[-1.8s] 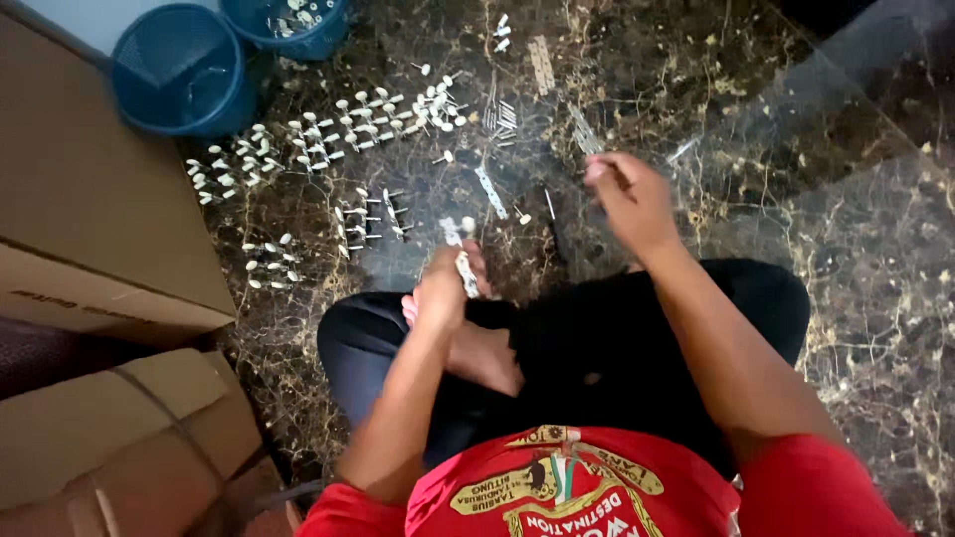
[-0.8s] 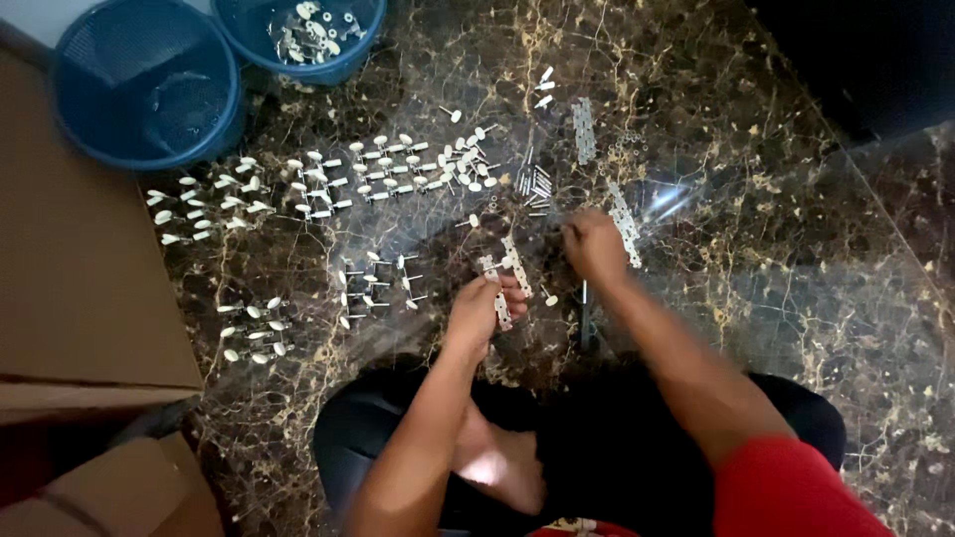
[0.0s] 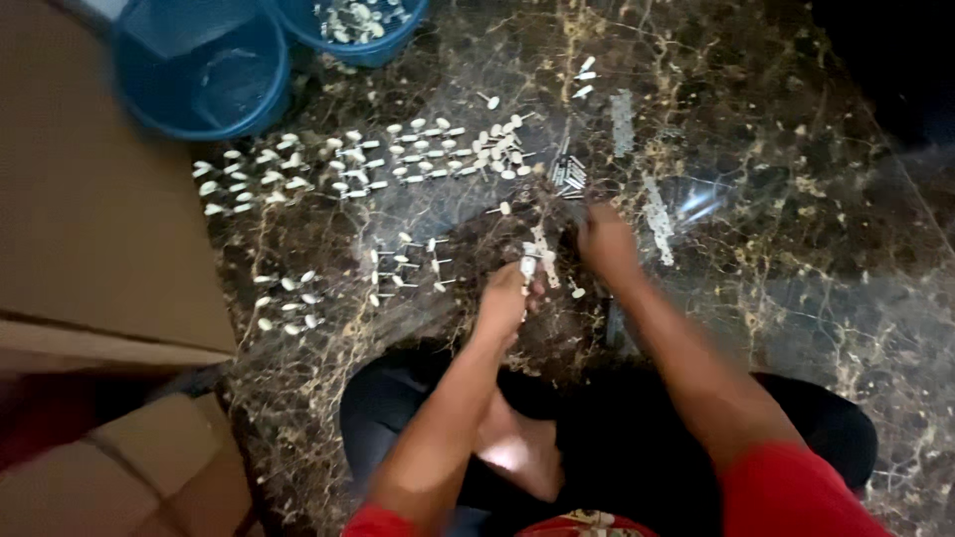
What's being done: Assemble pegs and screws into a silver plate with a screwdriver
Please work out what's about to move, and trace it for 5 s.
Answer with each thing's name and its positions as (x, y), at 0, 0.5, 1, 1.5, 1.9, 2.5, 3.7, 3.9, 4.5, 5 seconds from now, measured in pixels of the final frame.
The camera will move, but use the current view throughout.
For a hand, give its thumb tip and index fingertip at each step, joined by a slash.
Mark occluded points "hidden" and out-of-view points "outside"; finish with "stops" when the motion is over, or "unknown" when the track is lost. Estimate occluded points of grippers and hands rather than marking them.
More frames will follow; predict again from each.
silver plate with white-knob tuning peg: (528, 279) (547, 286) (558, 296) (549, 294) (540, 293) (477, 264) (491, 268) (495, 277) (505, 279) (504, 277)
left hand: (521, 276)/(539, 270) (534, 297)/(549, 282) (553, 303)/(549, 277) (545, 297)/(545, 272) (536, 296)/(539, 277) (481, 260)/(481, 249) (491, 268)/(494, 252) (492, 273)/(496, 255) (509, 277)/(513, 259) (505, 276)/(509, 257)
right hand: (583, 223)/(588, 219) (587, 271)/(587, 262) (573, 284)/(575, 274) (558, 281)/(560, 278) (559, 269)/(548, 267) (526, 194)/(530, 192) (558, 305)/(548, 303) (562, 305)/(559, 308) (546, 315)/(550, 314) (555, 300)/(553, 303)

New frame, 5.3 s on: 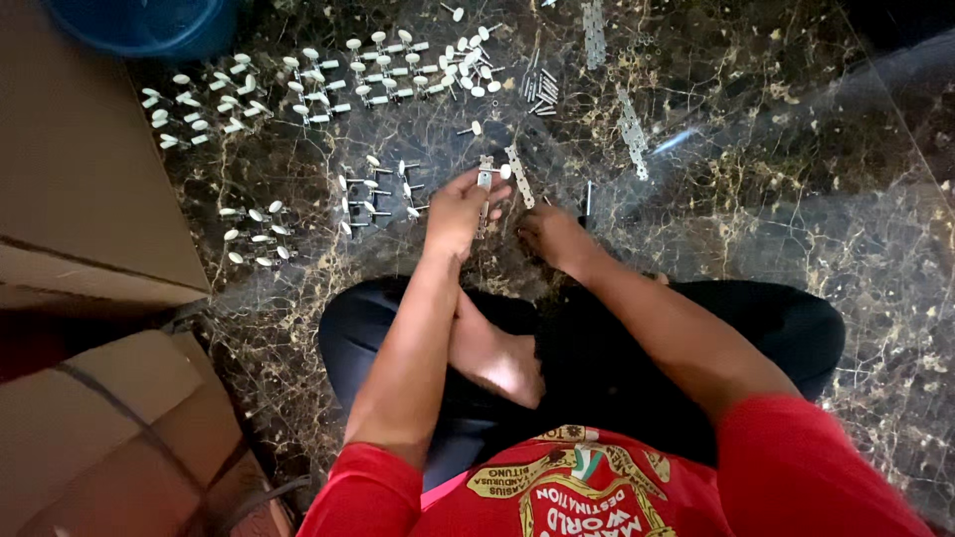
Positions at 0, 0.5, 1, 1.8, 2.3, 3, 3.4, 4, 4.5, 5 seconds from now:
silver plate with white-knob tuning peg: (483, 191) (493, 197) (515, 201) (537, 213) (545, 217) (541, 212) (543, 212) (546, 217) stops
left hand: (482, 191)/(486, 171) (494, 190)/(492, 170) (518, 210)/(506, 182) (538, 225)/(538, 190) (543, 218)/(554, 196) (533, 223)/(543, 203) (532, 225)/(541, 204) (542, 217)/(551, 196) (543, 221)/(534, 203) (542, 220)/(532, 210)
right hand: (522, 228)/(523, 226) (521, 241)/(516, 238) (558, 207)/(561, 202) (548, 209)/(552, 206) (553, 213)/(557, 193) (551, 221)/(547, 214) (554, 218)/(551, 213) (548, 214)/(555, 185) (544, 221)/(551, 212) (541, 222)/(546, 213)

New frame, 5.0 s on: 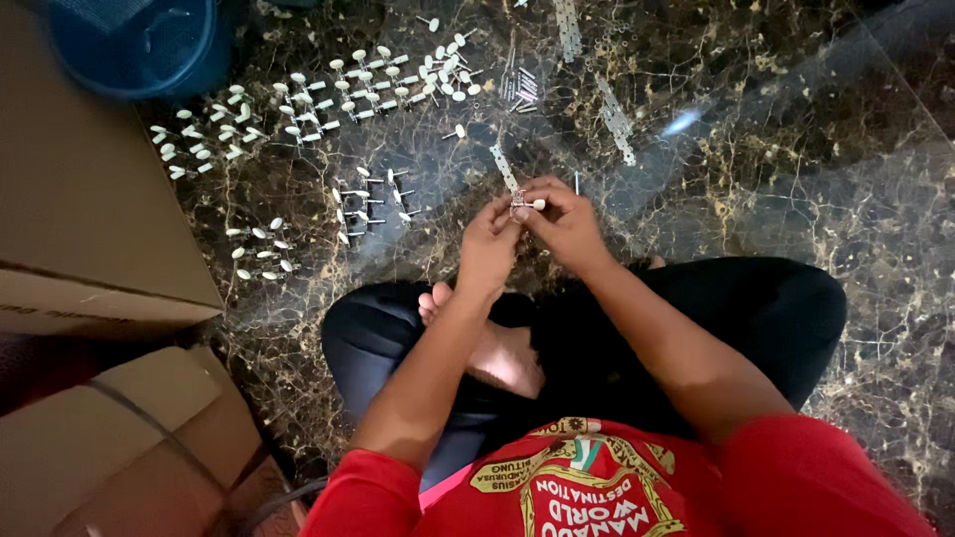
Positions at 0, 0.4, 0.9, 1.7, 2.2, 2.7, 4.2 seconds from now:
silver plate with white-knob tuning peg: (518, 213) (508, 217) (477, 221) (524, 250) (530, 262) (532, 262) (539, 272)
left hand: (519, 212)/(512, 203) (504, 221)/(502, 207) (480, 210)/(479, 198) (531, 240)/(530, 227) (538, 252)/(531, 242) (538, 248)/(537, 238) (549, 255)/(547, 244)
right hand: (515, 213)/(520, 204) (543, 189)/(532, 173) (512, 235)/(507, 232) (560, 205)/(561, 194) (540, 243)/(536, 244) (530, 251)/(533, 245) (541, 257)/(542, 252)

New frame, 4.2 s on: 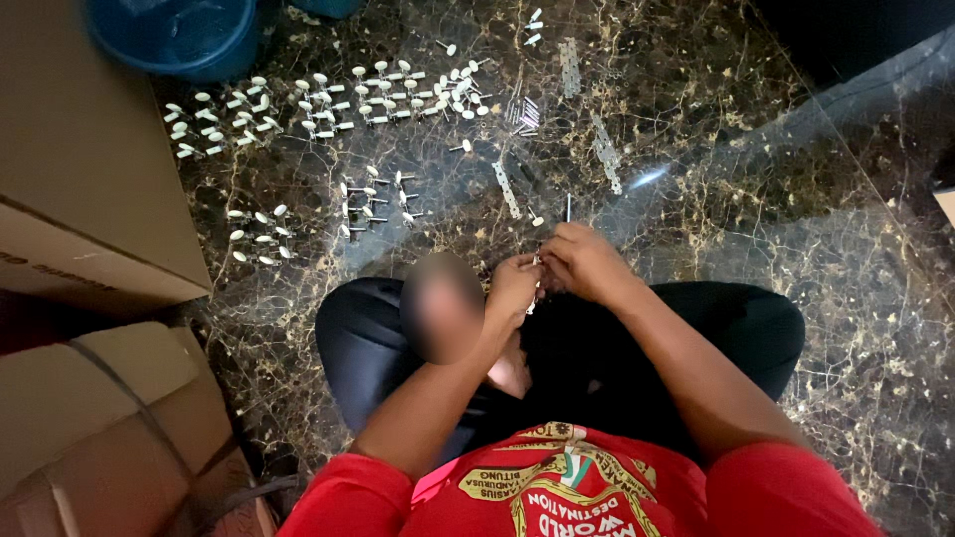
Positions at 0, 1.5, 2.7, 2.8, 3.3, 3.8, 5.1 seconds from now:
black-handled screwdriver: (567, 216) (567, 216) (567, 216) (567, 216) (567, 230) (613, 224) (574, 276)
right hand: (546, 262)/(547, 258) (552, 261)/(548, 259) (548, 256)/(547, 253) (553, 239)/(552, 242) (553, 252)/(577, 258) (623, 232)/(624, 219) (575, 281)/(575, 268)

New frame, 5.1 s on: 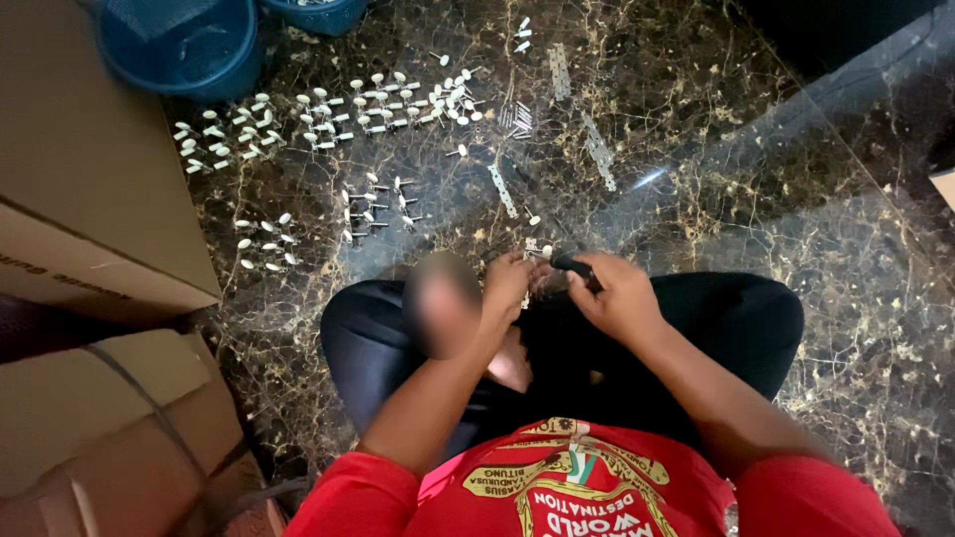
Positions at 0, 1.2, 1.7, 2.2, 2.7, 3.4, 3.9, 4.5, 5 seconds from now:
black-handled screwdriver: (567, 264) (555, 242) (546, 250) (541, 245) (534, 243) stops
left hand: (539, 263)/(533, 253) (542, 267)/(542, 259) (539, 268)/(542, 262) (535, 268)/(539, 262) (534, 263)/(532, 257) (516, 254)/(529, 260) (530, 256)/(533, 253) (523, 258)/(519, 252) (521, 256)/(514, 251)
right hand: (570, 272)/(571, 260) (549, 239)/(576, 234) (549, 263)/(563, 248) (537, 258)/(537, 232) (533, 255)/(527, 228) (528, 248)/(544, 236) (536, 259)/(526, 245) (536, 249)/(532, 232) (539, 260)/(532, 243)

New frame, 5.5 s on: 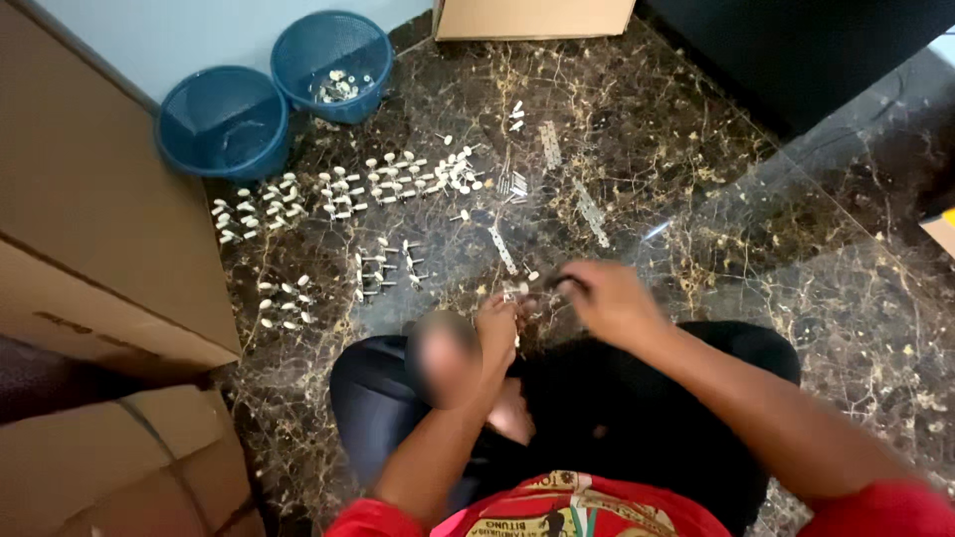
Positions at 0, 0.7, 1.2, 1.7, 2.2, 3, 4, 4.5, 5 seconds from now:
silver plate with white-knob tuning peg: (513, 318) (499, 299) (505, 301) (504, 287) (489, 303) (457, 277) (491, 259) (533, 292) (549, 297)
black-handled screwdriver: (560, 280) (545, 332) (542, 332) (542, 332) (542, 332) (542, 332) (542, 332) hidden hidden
tuning peg with white knob: (461, 216) (461, 216) (461, 216) (461, 216) (461, 216) (461, 216) (555, 241) (564, 307) (571, 309)
left hand: (518, 305)/(516, 291) (491, 285)/(487, 288) (496, 289)/(492, 294) (503, 280)/(504, 265) (480, 288)/(476, 278) (459, 277)/(449, 268) (494, 264)/(517, 267) (526, 315)/(529, 298) (557, 329)/(554, 311)
right hand: (560, 290)/(560, 288) (557, 325)/(565, 319) unknown

